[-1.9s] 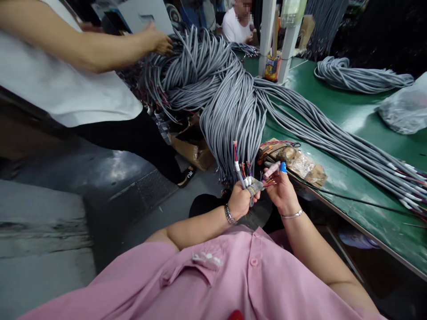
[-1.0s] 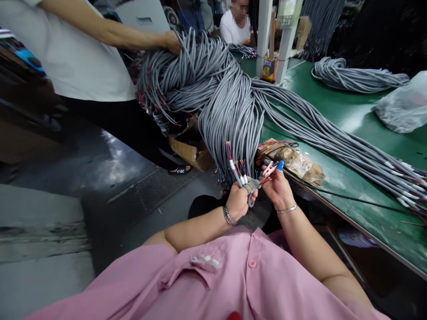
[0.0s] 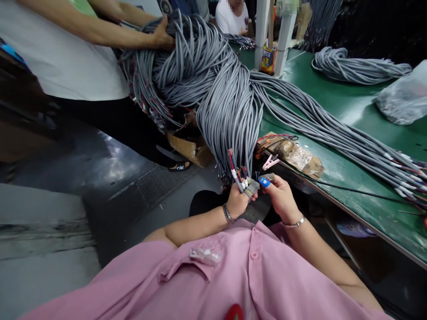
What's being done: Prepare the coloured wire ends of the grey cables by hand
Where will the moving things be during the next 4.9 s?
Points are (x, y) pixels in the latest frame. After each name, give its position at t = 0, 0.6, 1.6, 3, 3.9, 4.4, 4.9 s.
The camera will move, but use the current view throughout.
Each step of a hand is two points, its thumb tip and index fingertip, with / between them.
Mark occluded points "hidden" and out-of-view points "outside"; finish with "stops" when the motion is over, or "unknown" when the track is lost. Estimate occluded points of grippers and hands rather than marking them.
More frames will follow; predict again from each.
bunch of grey cables with coloured wire ends: (244, 184) (246, 185) (246, 182) (239, 180) (243, 185) (241, 182) (244, 174)
right hand: (262, 181)/(262, 181) (263, 183)/(263, 185) (264, 187)/(265, 188) (266, 183)/(261, 179) (258, 182)/(262, 178) (264, 179)/(264, 177) (280, 157)/(267, 163)

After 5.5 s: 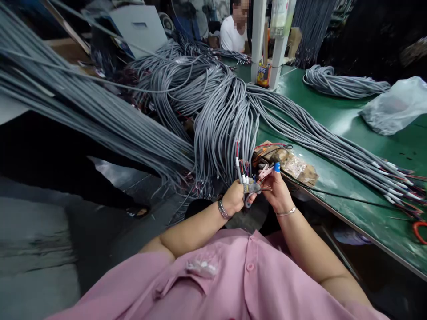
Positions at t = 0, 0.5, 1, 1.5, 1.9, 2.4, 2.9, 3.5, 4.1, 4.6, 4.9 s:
bunch of grey cables with coloured wire ends: (245, 180) (240, 193) (250, 196) (243, 196) (239, 194) (236, 191) (242, 183) stops
left hand: (259, 186)/(255, 190) (254, 194)/(251, 201) (260, 207)/(257, 209) (256, 197)/(257, 205) (253, 195)/(255, 202) (250, 191)/(251, 198) (256, 188)/(256, 192) (260, 185)/(259, 189) (258, 189)/(258, 193) (257, 184)/(257, 188) (258, 185)/(257, 189)
right hand: (275, 165)/(266, 170) (267, 178)/(258, 183) (257, 201)/(255, 201) (260, 194)/(259, 197) (254, 190)/(255, 195) (256, 193)/(257, 195) (275, 165)/(263, 172) (273, 163)/(265, 170) stops

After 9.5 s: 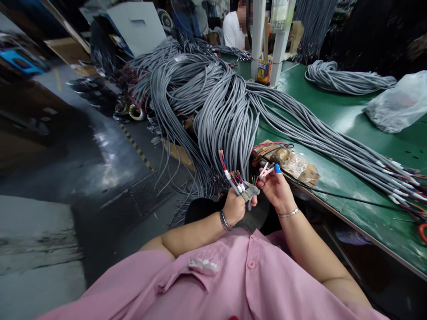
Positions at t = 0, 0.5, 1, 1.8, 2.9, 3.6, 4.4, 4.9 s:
bunch of grey cables with coloured wire ends: (240, 188) (240, 183) (238, 186) (241, 184) (240, 192) (245, 218) (224, 213) (224, 207)
single grey cable: hidden hidden hidden hidden hidden hidden (285, 124) (302, 113)
left hand: (255, 187)/(255, 192) (255, 183)/(256, 186) (254, 185)/(253, 190) (256, 182)/(254, 190) (254, 212)/(258, 191) (263, 243)/(272, 211) (243, 225)/(249, 214) (242, 219)/(244, 211)
right hand: (276, 166)/(268, 169) (272, 165)/(267, 168) (276, 167)/(267, 171) (273, 162)/(267, 168) (262, 199)/(259, 195) (263, 228)/(260, 218) (285, 122)/(286, 113) (305, 118)/(304, 116)

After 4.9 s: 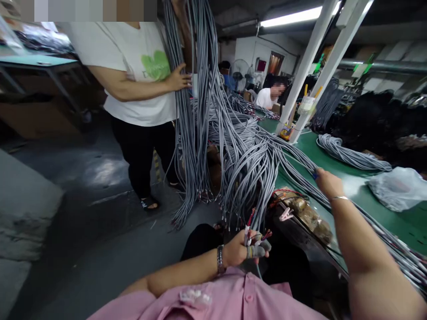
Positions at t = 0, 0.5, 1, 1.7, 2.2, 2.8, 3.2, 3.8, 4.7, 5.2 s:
bunch of grey cables with coloured wire ends: (250, 239) (250, 243) (234, 238) (257, 227) (261, 231) (258, 227) (258, 227) (260, 230) (258, 226) (268, 215)
single grey cable: (316, 173) (298, 201) (265, 254) (262, 248) hidden hidden hidden hidden hidden hidden
left hand: (266, 256)/(266, 249) (269, 264)/(272, 259) (253, 245)/(257, 237) (271, 233)/(270, 240) (275, 244)/(267, 245) (273, 234)/(269, 244) (271, 232)/(267, 240) (273, 235)/(267, 246) (273, 232)/(266, 239) (281, 229)/(272, 229)

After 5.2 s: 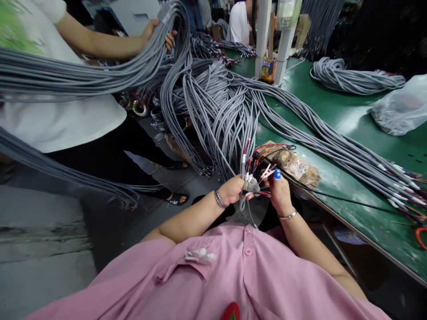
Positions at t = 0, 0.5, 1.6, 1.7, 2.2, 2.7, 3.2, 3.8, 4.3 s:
bunch of grey cables with coloured wire ends: (248, 177) (249, 176) (248, 179) (248, 179) (247, 183) (247, 179) (247, 179) (246, 179) (240, 182)

